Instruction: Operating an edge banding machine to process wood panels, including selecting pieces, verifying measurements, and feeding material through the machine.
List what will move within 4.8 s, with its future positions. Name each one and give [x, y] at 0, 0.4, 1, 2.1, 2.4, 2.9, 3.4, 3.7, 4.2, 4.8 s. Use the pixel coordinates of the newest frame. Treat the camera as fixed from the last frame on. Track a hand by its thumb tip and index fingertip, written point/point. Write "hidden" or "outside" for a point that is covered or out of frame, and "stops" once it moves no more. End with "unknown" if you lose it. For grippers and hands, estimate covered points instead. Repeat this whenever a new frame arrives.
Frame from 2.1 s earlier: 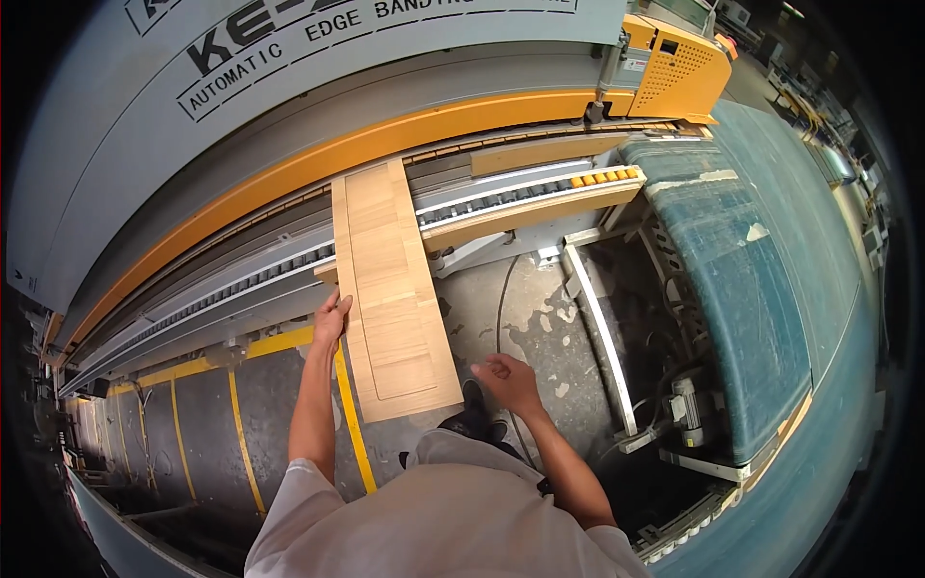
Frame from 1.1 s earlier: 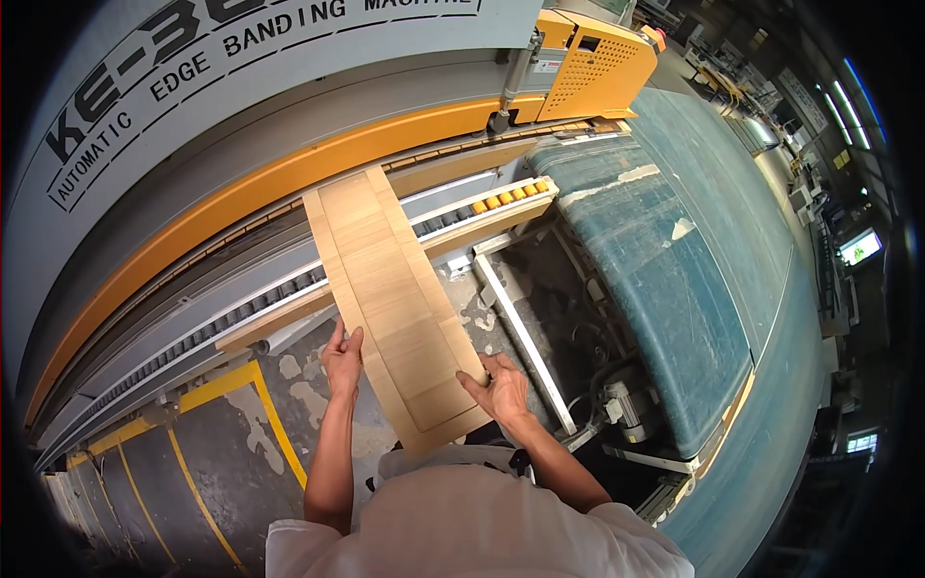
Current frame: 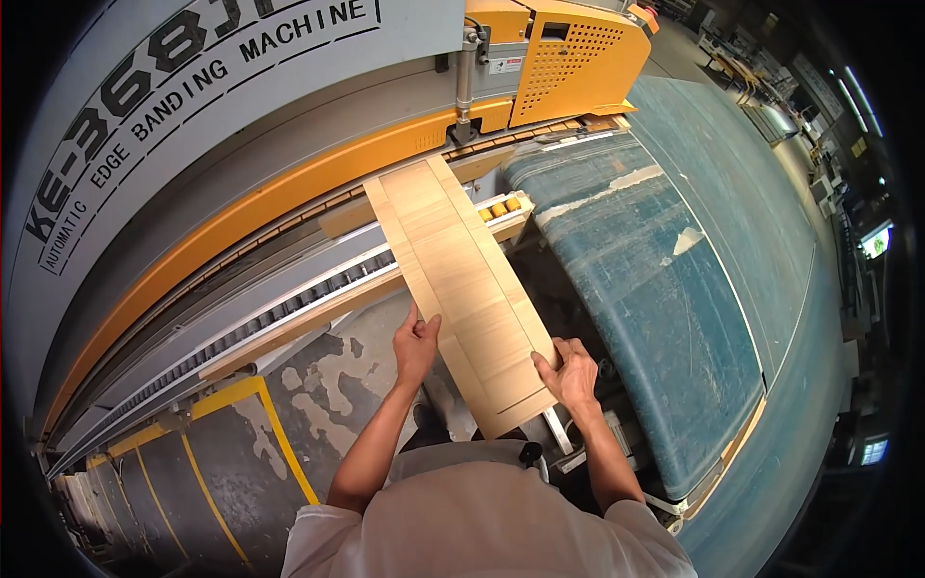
wide light wood cabinet door panel: [460, 286] [497, 269] [557, 244] [615, 219] [629, 242] [660, 313] [641, 322] [626, 331] [635, 329] [639, 328]
left hand: [437, 318]/[414, 300] [474, 301]/[453, 285] [546, 276]/[514, 253] [610, 248]/[583, 221] [622, 288]/[604, 257] [611, 237]/[600, 211] [552, 267]/[544, 266] [526, 322]/[523, 320] [543, 267]/[543, 269] [545, 253]/[556, 252]
right hand: [538, 356]/[555, 343] [572, 337]/[586, 324] [617, 301]/[628, 290] [661, 271]/[669, 265] [670, 320]/[679, 314] [699, 409]/[709, 397] [719, 379]/[724, 365] [718, 344]/[722, 330] [694, 399]/[707, 386] [661, 440]/[671, 432]

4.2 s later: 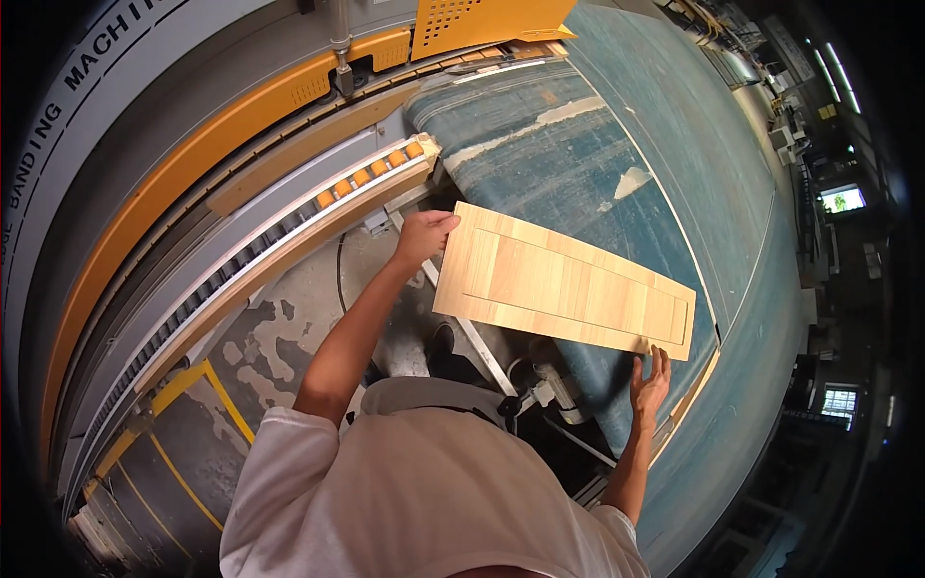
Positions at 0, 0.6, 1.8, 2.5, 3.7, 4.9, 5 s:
wide light wood cabinet door panel: [569, 285] [574, 286] [574, 287] [570, 297] [134, 502] hidden hidden
left hand: [457, 218]/[458, 219] [460, 201]/[474, 198] [427, 290]/[429, 268] [457, 228]/[460, 249] [193, 563]/[191, 551] outside outside
right hand: [640, 360]/[655, 346] [603, 403]/[615, 395] [593, 373]/[592, 371] [638, 348]/[621, 342] [96, 440]/[113, 442] unknown

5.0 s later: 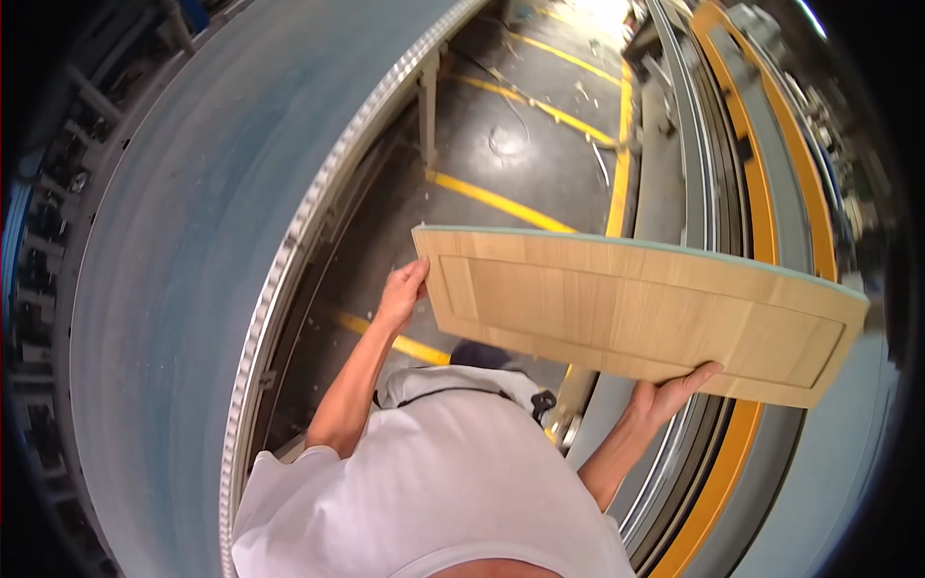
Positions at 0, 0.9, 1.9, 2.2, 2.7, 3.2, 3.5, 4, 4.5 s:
wide light wood cabinet door panel: [645, 311] [568, 36] outside outside outside [649, 3] [653, 7] [654, 12] [656, 16]
left hand: [423, 264]/[439, 269] [469, 21]/[468, 23] outside outside outside outside outside [664, 14]/[667, 16] [672, 23]/[677, 27]
right hand: [721, 374]/[707, 342] [624, 59]/[616, 66] [617, 2]/[614, 10] [628, 1]/[626, 7] [654, 8]/[653, 13] [659, 11]/[656, 16] outside/[624, 1] stops

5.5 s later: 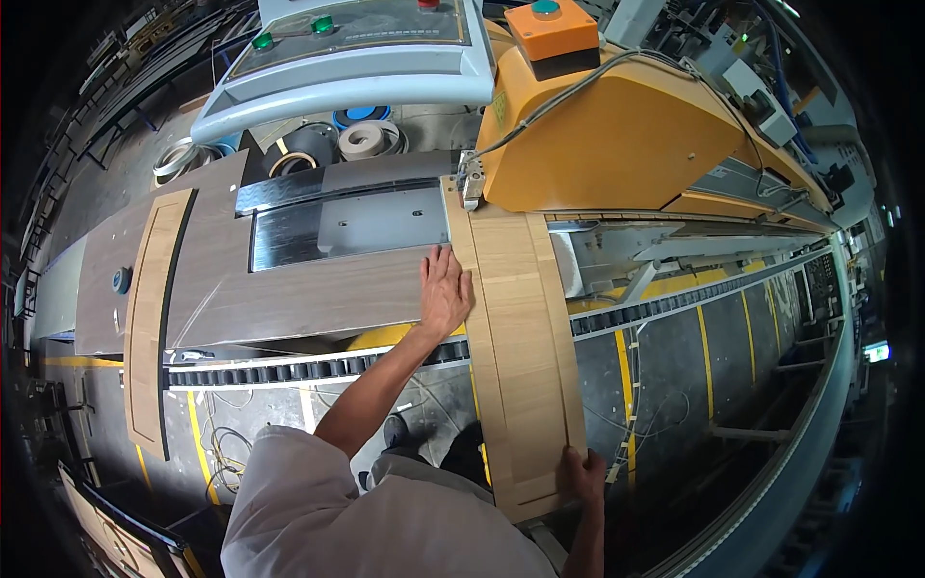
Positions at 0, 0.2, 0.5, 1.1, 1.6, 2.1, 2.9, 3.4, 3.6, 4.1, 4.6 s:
wide light wood cabinet door panel: [523, 344] [554, 311] [630, 269] [726, 258] [775, 283] [759, 273] [712, 244] [756, 238] [779, 236] [824, 206] [824, 206]
left hand: [466, 275]/[452, 251] [481, 275]/[467, 251] [491, 274]/[481, 252] [526, 267]/[515, 247] [568, 259]/[558, 241] [613, 259]/[598, 240] [671, 258]/[660, 236] [689, 262]/[677, 244] [693, 258]/[681, 243] [671, 299]/[666, 297] [657, 284]/[652, 280]
right hand: [569, 453]/[572, 459] [582, 447]/[583, 455] [591, 447]/[591, 453] [617, 434]/[615, 440] [650, 416]/[646, 418] [683, 398]/[677, 405] [706, 371]/[705, 379] [749, 330]/[752, 332] [798, 269]/[789, 263] [872, 245]/[867, 249] [880, 243]/[875, 244]

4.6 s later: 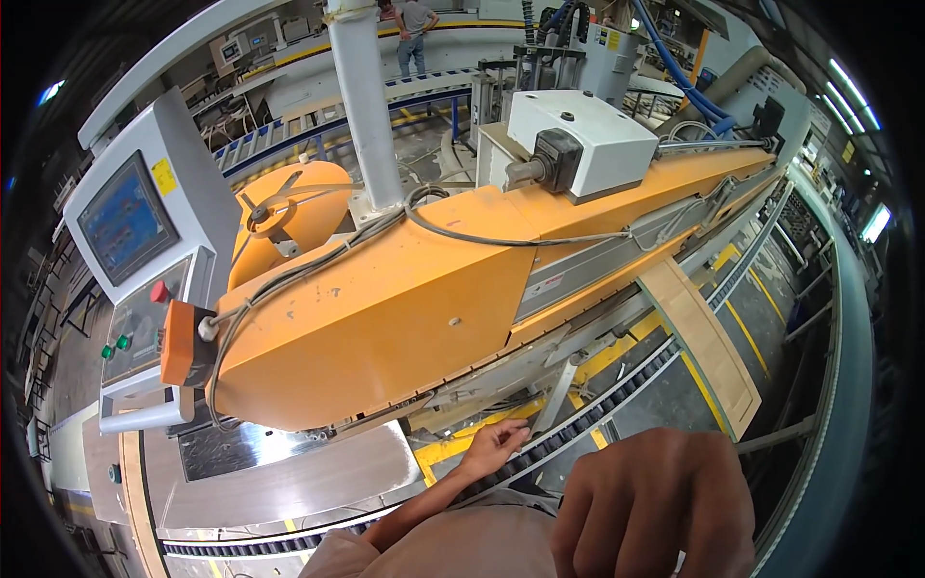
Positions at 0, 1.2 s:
left hand: [526, 433]/[527, 424] [591, 474]/[588, 468]
right hand: outside [724, 478]/[712, 491]

